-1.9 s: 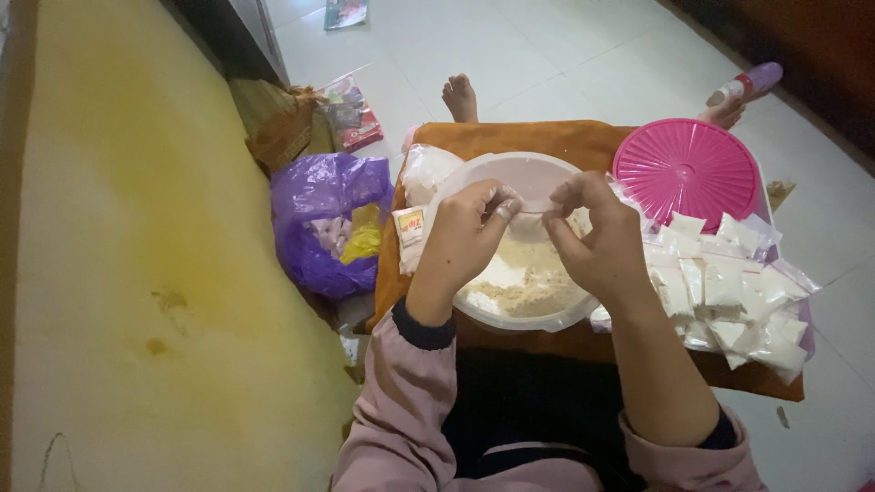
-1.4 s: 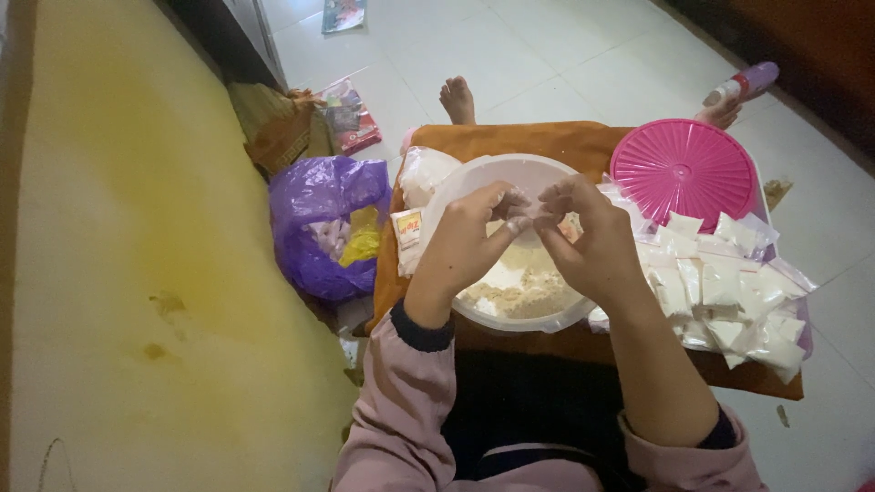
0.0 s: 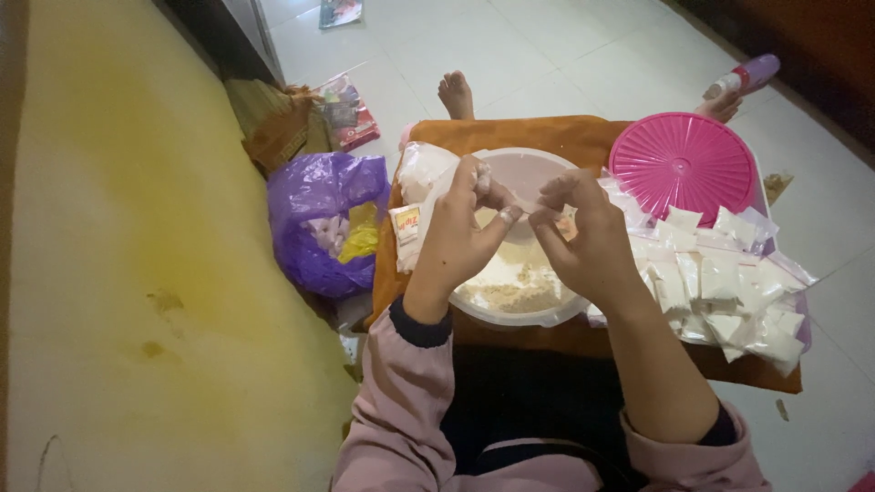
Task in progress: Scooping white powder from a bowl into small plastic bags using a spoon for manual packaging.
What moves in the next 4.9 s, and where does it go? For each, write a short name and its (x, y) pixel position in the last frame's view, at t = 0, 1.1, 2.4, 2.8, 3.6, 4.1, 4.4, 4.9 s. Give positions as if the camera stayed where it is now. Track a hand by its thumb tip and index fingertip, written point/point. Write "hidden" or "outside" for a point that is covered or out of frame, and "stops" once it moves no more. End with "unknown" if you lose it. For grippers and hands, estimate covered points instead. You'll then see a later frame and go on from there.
small clear zip bag: (524, 221) (524, 218) (525, 230) (521, 216) (517, 211) (650, 185) (719, 249) hidden
left hand: (513, 206)/(493, 187) (505, 205)/(485, 187) (515, 216)/(500, 192) (503, 203)/(476, 192) (523, 228)/(509, 178) (521, 235)/(502, 183) (513, 220)/(499, 190) (515, 244)/(497, 217)
right hand: (536, 216)/(545, 194) (548, 208)/(555, 187) (535, 217)/(534, 194) (540, 211)/(542, 184) (534, 207)/(544, 202) (680, 176)/(684, 175) (750, 234)/(751, 227) (714, 233)/(720, 211)

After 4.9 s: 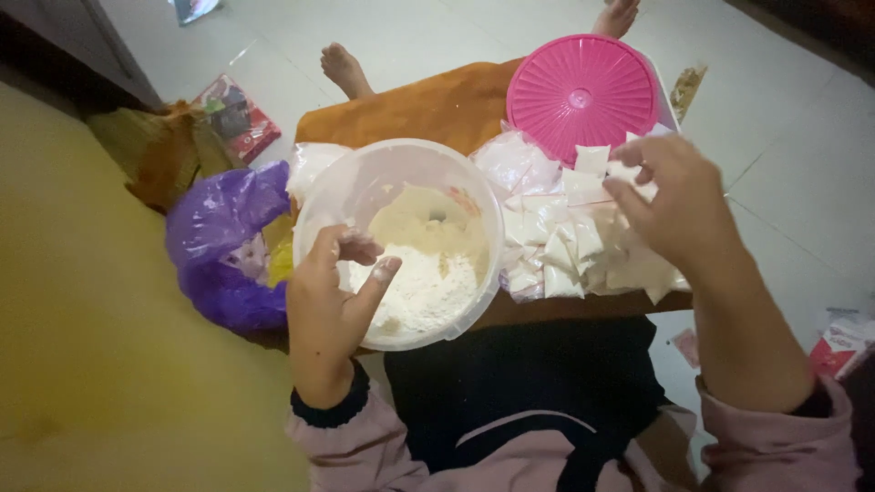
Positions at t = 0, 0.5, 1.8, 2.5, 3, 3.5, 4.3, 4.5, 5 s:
small clear zip bag: hidden hidden (356, 247) (373, 278) (377, 283) (373, 286) (384, 245) (371, 258) (374, 268)
left hand: (393, 265)/(363, 241) (397, 273)/(371, 248) (372, 290)/(342, 235) (343, 267)/(342, 249) (353, 264)/(359, 259) (353, 264)/(362, 260) (347, 258)/(339, 238) (408, 278)/(345, 226) (408, 279)/(371, 236)
right hand: (615, 184)/(616, 158) (533, 160)/(523, 165) (402, 258)/(360, 229) (401, 258)/(391, 222) (400, 259)/(401, 234) (391, 271)/(387, 270) (423, 219)/(430, 258) (398, 250)/(392, 262) (381, 298)/(380, 287)

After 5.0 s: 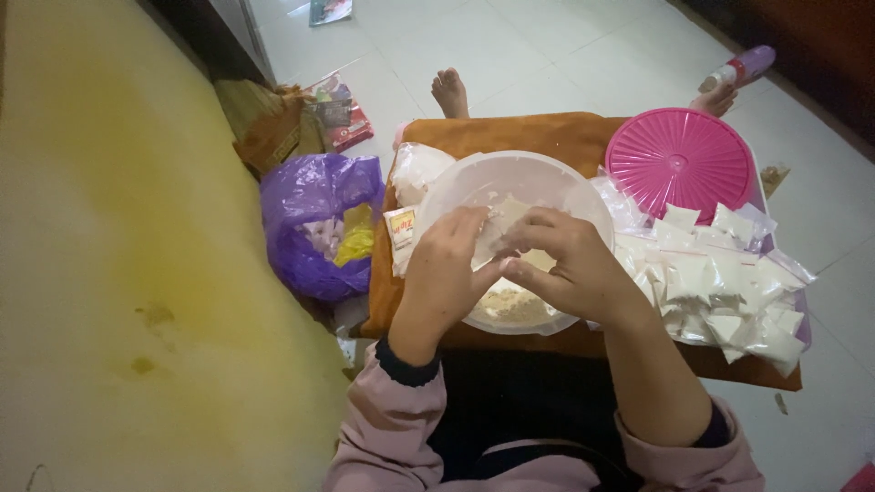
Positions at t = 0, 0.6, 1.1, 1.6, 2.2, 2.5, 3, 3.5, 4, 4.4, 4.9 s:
small clear zip bag: (489, 239) (487, 244) (471, 233) (466, 237) (467, 236) (467, 233) (463, 232) (474, 230) (492, 236) (489, 240) (485, 245)
long metal spoon: hidden hidden (533, 235) (529, 235) (513, 208) (509, 207) (508, 216) (549, 200) (631, 183) (615, 198) (549, 267)
left hand: (509, 260)/(489, 214) (509, 256)/(485, 218) (503, 238)/(473, 217) (499, 239)/(468, 219) (501, 241)/(471, 220) (501, 237)/(470, 214) (500, 233)/(467, 209) (499, 241)/(471, 206) (506, 251)/(481, 225) (510, 253)/(479, 221) (507, 256)/(481, 210)
right hand: (500, 261)/(494, 255) (505, 261)/(500, 252) (550, 249)/(549, 225) (549, 252)/(543, 249) (521, 205)/(522, 207) (519, 204)/(521, 199) (515, 214)/(519, 205) (594, 171)/(597, 170) (732, 160)/(737, 147) (702, 168)/(706, 157) (560, 284)/(559, 259)

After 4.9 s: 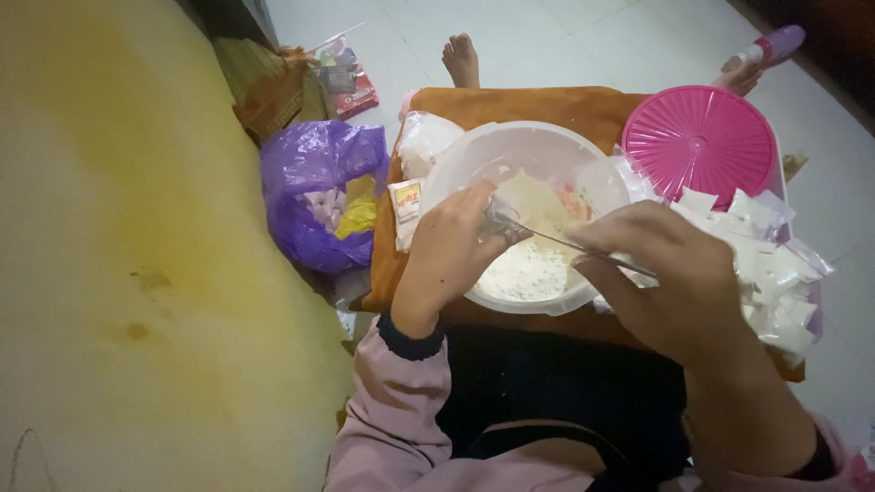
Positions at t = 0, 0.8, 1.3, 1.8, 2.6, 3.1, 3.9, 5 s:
small clear zip bag: (498, 221) (467, 213) (460, 213) (461, 222) (465, 221) (501, 225) (497, 223) (468, 214)
long metal spoon: (567, 245) (575, 185) (510, 203) (503, 214) (562, 184) (665, 164) (572, 231) (532, 202)
left hand: (520, 234)/(495, 185) (500, 228)/(476, 197) (497, 229)/(472, 213) (505, 244)/(468, 213) (496, 235)/(474, 196) (525, 237)/(493, 205) (522, 235)/(489, 213) (506, 225)/(474, 195)
right hand: (578, 264)/(580, 237) (614, 174)/(605, 172) (515, 204)/(514, 193) (511, 218)/(504, 205) (610, 159)/(602, 155) (757, 130)/(750, 129) (616, 240)/(637, 240) (545, 187)/(539, 194)

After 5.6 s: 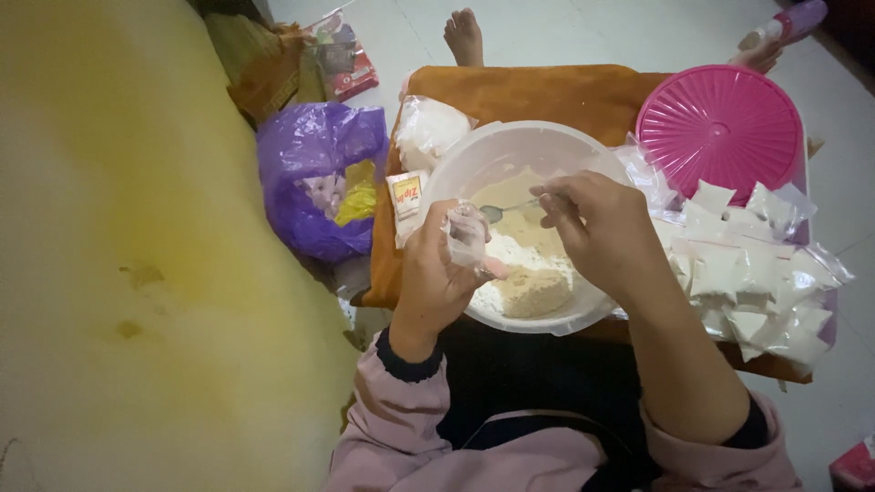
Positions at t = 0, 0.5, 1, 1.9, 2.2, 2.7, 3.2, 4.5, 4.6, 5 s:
small clear zip bag: (465, 235) (468, 238) (472, 241) (501, 231) (502, 229) (496, 225) (493, 227) stops
long metal spoon: (526, 204) (518, 219) (526, 213) (665, 185) (595, 244) (643, 184) (539, 186) (547, 193) (548, 190) (553, 182)
left hand: (511, 271)/(476, 224) (510, 275)/(477, 223) (521, 277)/(480, 218) (533, 249)/(491, 212) (529, 248)/(492, 203) (529, 247)/(498, 185) (532, 244)/(498, 204) (533, 241)/(496, 206) (532, 241)/(494, 203) (530, 242)/(490, 199)
right hand: (547, 196)/(539, 193) (535, 219)/(524, 214) (558, 184)/(547, 193) (777, 159)/(764, 153) (647, 241)/(659, 239) (756, 181)/(763, 182) (556, 175)/(558, 170) (560, 170)/(563, 165) (567, 165)/(565, 161) (592, 157)/(592, 146)

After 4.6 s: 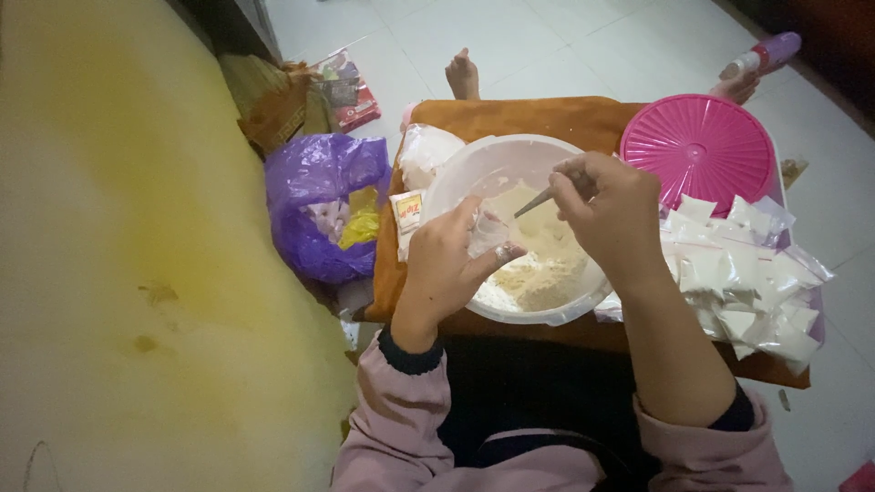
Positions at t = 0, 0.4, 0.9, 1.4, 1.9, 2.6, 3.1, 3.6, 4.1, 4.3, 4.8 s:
small clear zip bag: (488, 234) (486, 233) (487, 234) (493, 239) (506, 243) (506, 241) (507, 241) (506, 242) (505, 239) (502, 240) (499, 243)
long metal spoon: (541, 198) (545, 189) (546, 192) (559, 182) (677, 174) (676, 189) (681, 193) (654, 204) (619, 221) (574, 250) (563, 260)
left hand: (526, 242)/(491, 210) (524, 243)/(487, 207) (525, 244)/(487, 207) (526, 257)/(489, 228) stops
right hand: (557, 174)/(556, 171) (579, 166)/(580, 157) (578, 166)/(578, 159) (619, 162)/(622, 151) (787, 157)/(811, 152) (783, 165)/(792, 157) (792, 169)/(796, 164) (753, 175)/(763, 169) (698, 210)/(715, 201) (616, 254)/(642, 237) (601, 283)/(608, 284)

